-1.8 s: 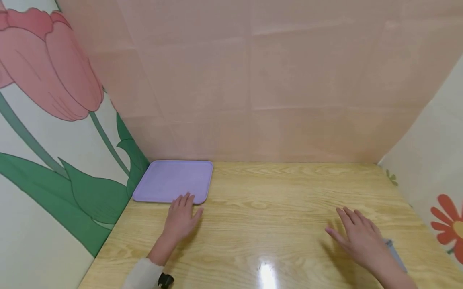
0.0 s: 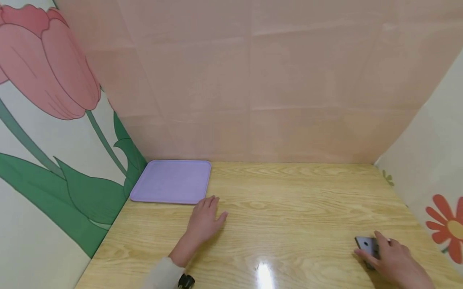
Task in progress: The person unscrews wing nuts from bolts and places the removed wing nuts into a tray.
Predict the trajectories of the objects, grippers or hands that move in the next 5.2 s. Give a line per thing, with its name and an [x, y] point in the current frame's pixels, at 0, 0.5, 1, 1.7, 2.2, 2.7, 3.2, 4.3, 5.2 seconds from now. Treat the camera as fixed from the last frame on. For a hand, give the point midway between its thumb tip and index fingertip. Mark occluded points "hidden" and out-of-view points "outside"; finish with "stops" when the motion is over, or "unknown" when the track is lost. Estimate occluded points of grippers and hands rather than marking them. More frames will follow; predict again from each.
gray metal plate with holes and bolt: [370, 249] [370, 248] [370, 247] [344, 237] [322, 232] [294, 229] [277, 224] [258, 224] [250, 226]
left hand: [230, 206] [243, 206] [252, 208] [263, 211] [267, 213] [270, 213] [272, 213] [266, 214] [260, 219]
right hand: [377, 245] [377, 247] [378, 250] [352, 234] [334, 227] [309, 224] [291, 219] [269, 219] [261, 222]

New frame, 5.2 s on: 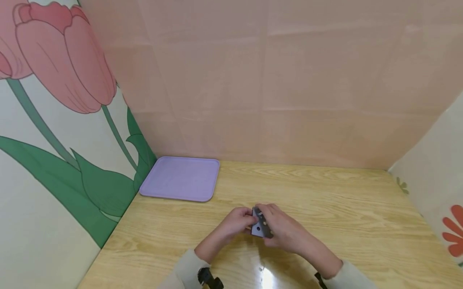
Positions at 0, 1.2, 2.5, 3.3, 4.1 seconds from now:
right hand: [268, 223] [267, 215] [266, 211] [270, 217] [267, 215]

